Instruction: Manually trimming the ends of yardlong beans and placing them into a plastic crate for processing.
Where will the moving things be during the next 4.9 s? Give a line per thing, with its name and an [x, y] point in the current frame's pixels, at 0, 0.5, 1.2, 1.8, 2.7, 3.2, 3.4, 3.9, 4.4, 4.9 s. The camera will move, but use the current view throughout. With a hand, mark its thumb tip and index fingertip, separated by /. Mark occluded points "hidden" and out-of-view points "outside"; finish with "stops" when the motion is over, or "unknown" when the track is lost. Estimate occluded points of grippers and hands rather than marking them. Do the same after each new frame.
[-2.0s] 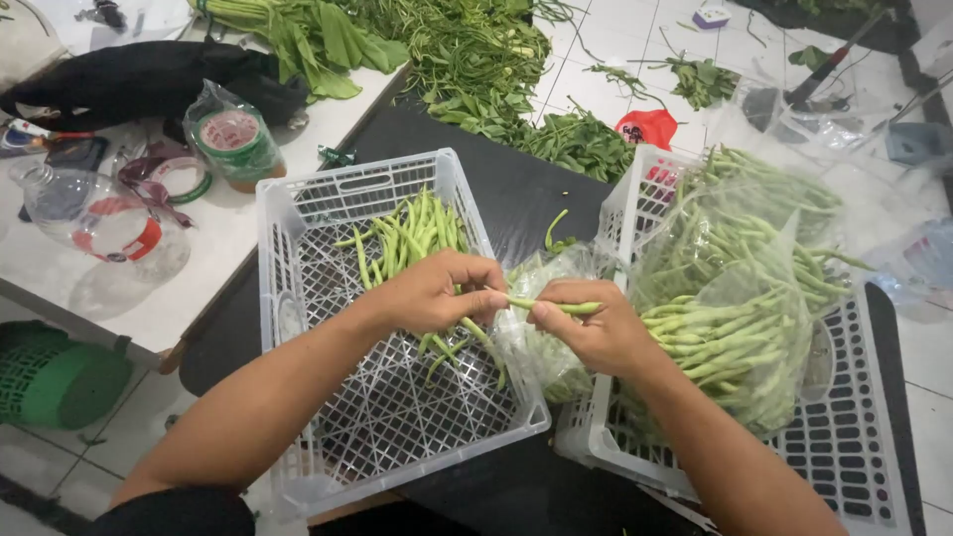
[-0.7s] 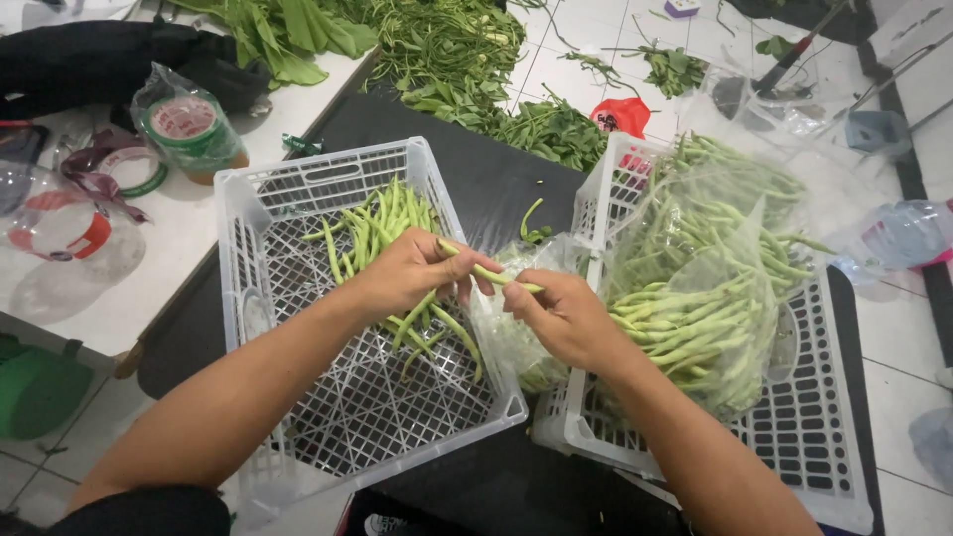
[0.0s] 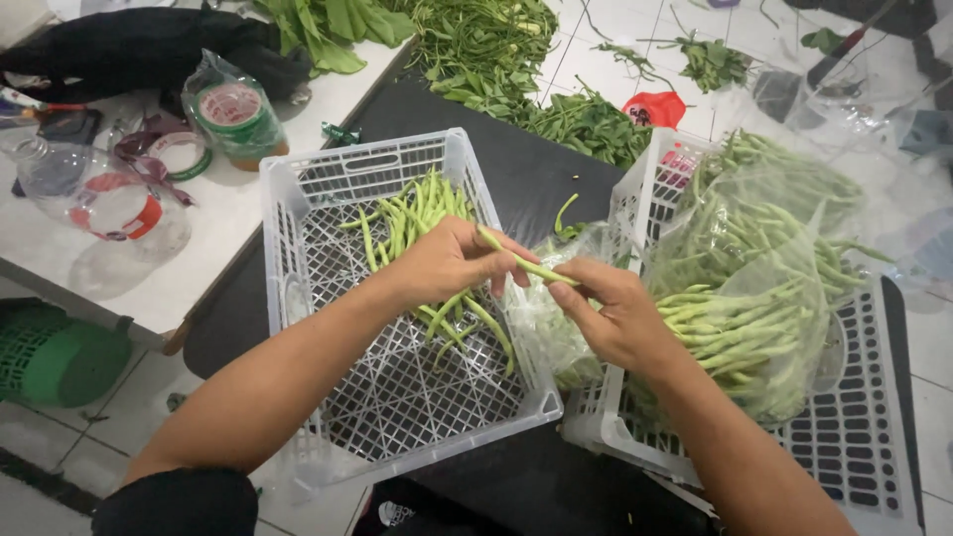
green bean pod: [529, 265] [535, 274] [541, 275] [539, 287] [530, 289] [549, 291] [540, 283] [544, 285] [542, 278] [547, 277]
left hand: [516, 264]/[532, 262] [536, 284]/[544, 279] [532, 279]/[538, 276] [546, 301]/[544, 296] [539, 311]/[536, 302] [535, 297]/[530, 285] [539, 294]/[533, 285] [544, 290]/[535, 287] [542, 284]/[536, 282] [539, 269]/[540, 264]
right hand: [554, 281]/[540, 284] [550, 293]/[540, 297] [555, 284]/[563, 328] [552, 298]/[545, 314] [546, 297]/[547, 314] [553, 293]/[559, 314] [542, 293]/[545, 308] [544, 302]/[555, 316] [543, 294]/[553, 311] [548, 289]/[548, 298]

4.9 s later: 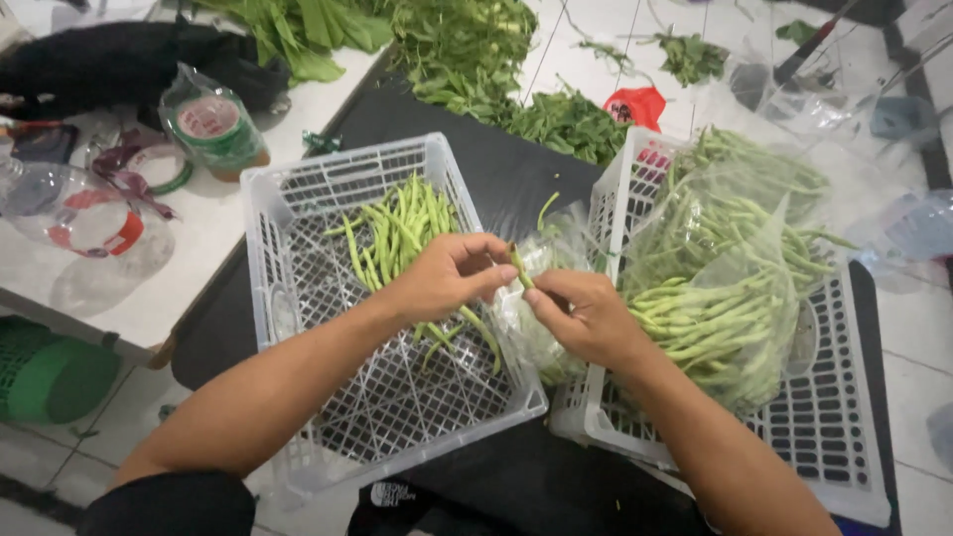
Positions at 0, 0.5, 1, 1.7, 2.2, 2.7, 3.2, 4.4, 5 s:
green bean pod: [526, 280] [526, 279] [521, 282] [522, 284] [521, 286] [518, 282] [519, 276] [519, 276] [433, 183]
left hand: [516, 273]/[518, 268] [519, 288]/[522, 280] [514, 292]/[518, 283] [512, 274]/[514, 269] [506, 270]/[504, 275] [507, 264]/[511, 252] [510, 270]/[513, 264] [524, 287]/[523, 286] [452, 199]/[441, 215]
right hand: [527, 292]/[528, 300] [525, 291]/[527, 298] [522, 294]/[517, 298] [521, 294]/[518, 299] [523, 292]/[516, 302] [525, 289]/[524, 303] [523, 290]/[518, 301] [524, 300]/[534, 328] [550, 262]/[578, 312]

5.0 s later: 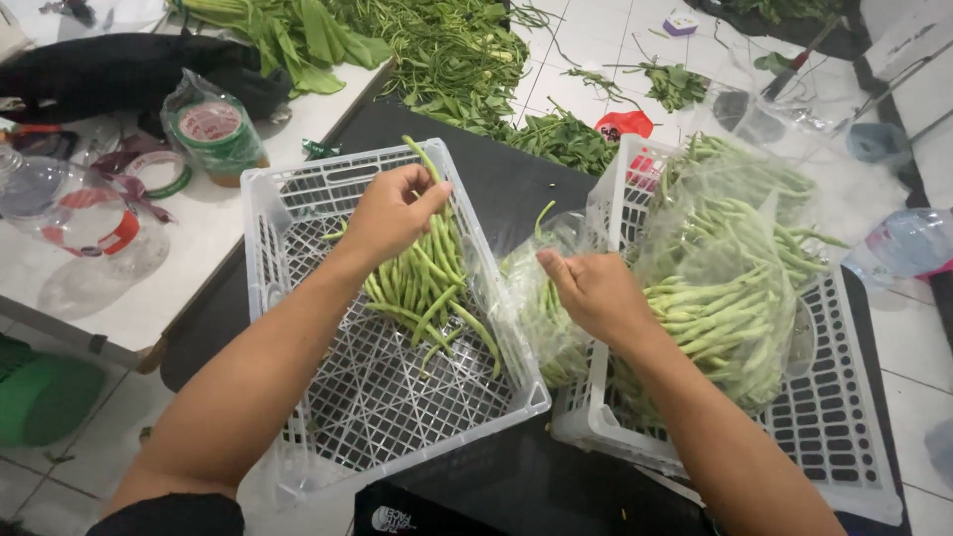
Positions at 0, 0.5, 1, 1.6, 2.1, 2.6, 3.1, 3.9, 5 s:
green bean pod: [433, 174] [430, 213] hidden hidden hidden hidden hidden hidden hidden
green bean pod: hidden hidden hidden hidden hidden [632, 211] [536, 264] [533, 267] [506, 259]
small clear plastic bag of beans: [542, 310] [542, 310] [542, 310] [546, 303] [558, 297] [558, 298] [547, 323] stops
left hand: [452, 190]/[441, 207] [434, 231]/[420, 249] [431, 235]/[453, 230] [448, 250]/[471, 259] [470, 259]/[481, 269] [475, 260]/[488, 266] [502, 262]/[504, 257] [514, 268]/[520, 250] [494, 260]/[485, 272]
right hand: [549, 254]/[578, 304] [548, 294]/[547, 293] [557, 343]/[565, 335] [554, 325]/[555, 324] [554, 270]/[561, 242] [614, 230]/[640, 206] [520, 273]/[523, 252] [527, 277]/[534, 274] [496, 270]/[529, 275]

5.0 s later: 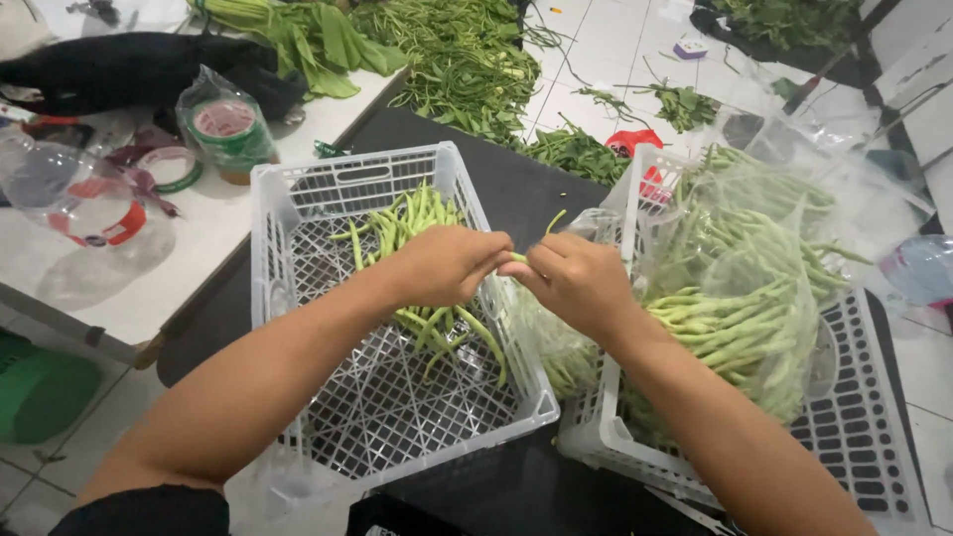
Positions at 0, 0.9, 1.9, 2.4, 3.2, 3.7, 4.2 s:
green bean pod: [518, 258] [521, 267] [542, 268] [537, 274] [543, 265] [529, 272] [526, 267]
left hand: [506, 258]/[496, 271] [518, 277]/[511, 286] [514, 279]/[518, 287] [523, 286]/[511, 305] [524, 292]/[510, 298] [518, 288]/[518, 297] [514, 280]/[514, 298]
right hand: [507, 269]/[541, 275] [506, 273]/[531, 283] [517, 265]/[543, 296] [515, 270]/[545, 294] [522, 262]/[553, 294] [531, 250]/[555, 289] [542, 245]/[561, 282]

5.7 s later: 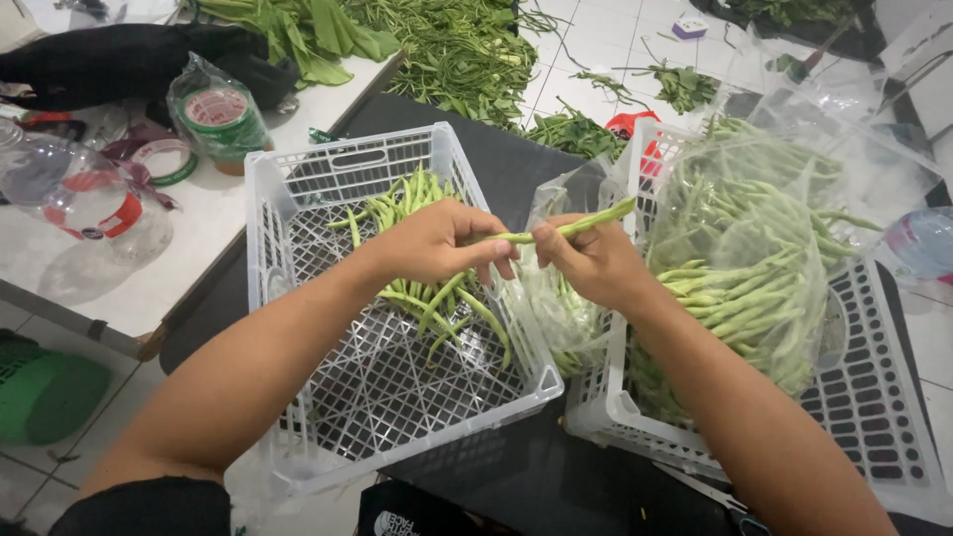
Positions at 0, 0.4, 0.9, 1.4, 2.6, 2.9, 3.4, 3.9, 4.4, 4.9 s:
green bean pod: [557, 232] [565, 232] [583, 232] [592, 228] [587, 242] [587, 241] [593, 243] [590, 238] [577, 243] [587, 234]
left hand: [509, 247]/[517, 267] [516, 248]/[522, 274] [518, 244]/[527, 267] [510, 240]/[521, 268] [500, 237]/[509, 258] [510, 234]/[492, 264] [515, 228]/[504, 257] [517, 220]/[518, 234] [523, 234]/[520, 243] [524, 233]/[520, 244]
right hand: [536, 226]/[547, 271] [525, 233]/[533, 274] [526, 234]/[534, 269] [533, 233]/[541, 264] [531, 237]/[526, 259] [526, 234]/[525, 262] [523, 231]/[520, 262] [527, 231]/[527, 237] [528, 238]/[525, 254] [524, 231]/[530, 246]

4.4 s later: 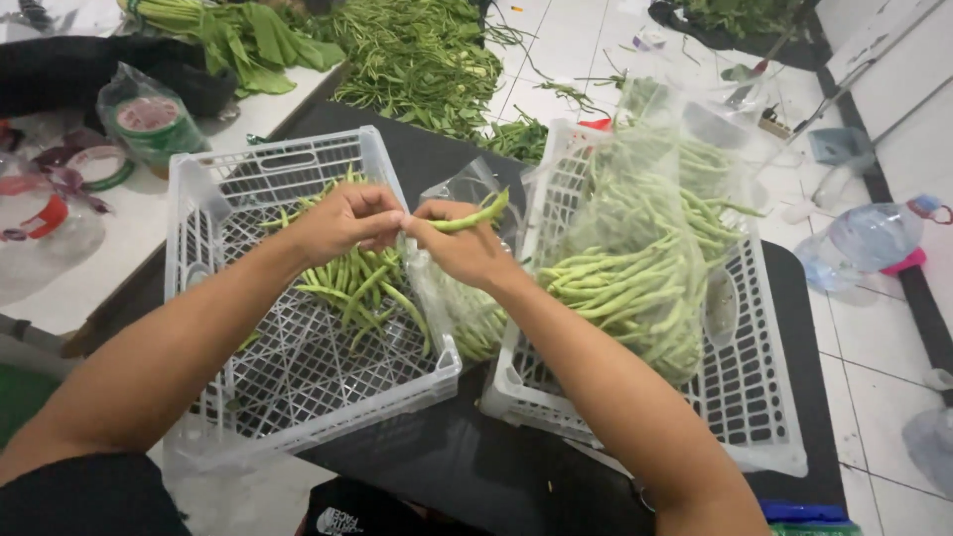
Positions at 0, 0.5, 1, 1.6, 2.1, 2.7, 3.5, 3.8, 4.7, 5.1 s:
green bean pod: [454, 225] [455, 215] [442, 215] [429, 211] [430, 207] [415, 207] [394, 208] [397, 217] [388, 210] [372, 202]
left hand: [404, 217]/[403, 226] [396, 215]/[396, 226] [390, 216]/[394, 225] [390, 209]/[395, 220] [396, 205]/[403, 208] [391, 206]/[394, 209] [380, 202]/[389, 223] [388, 219]/[398, 234] [388, 209]/[389, 240] [376, 197]/[376, 233]
right hand: [404, 220]/[408, 236] [402, 215]/[411, 228] [399, 219]/[397, 226] [410, 214]/[407, 221] [412, 203]/[408, 219] [415, 205]/[412, 216] [406, 217]/[404, 214] [401, 223]/[401, 231] [393, 218]/[403, 253] [401, 215]/[413, 252]

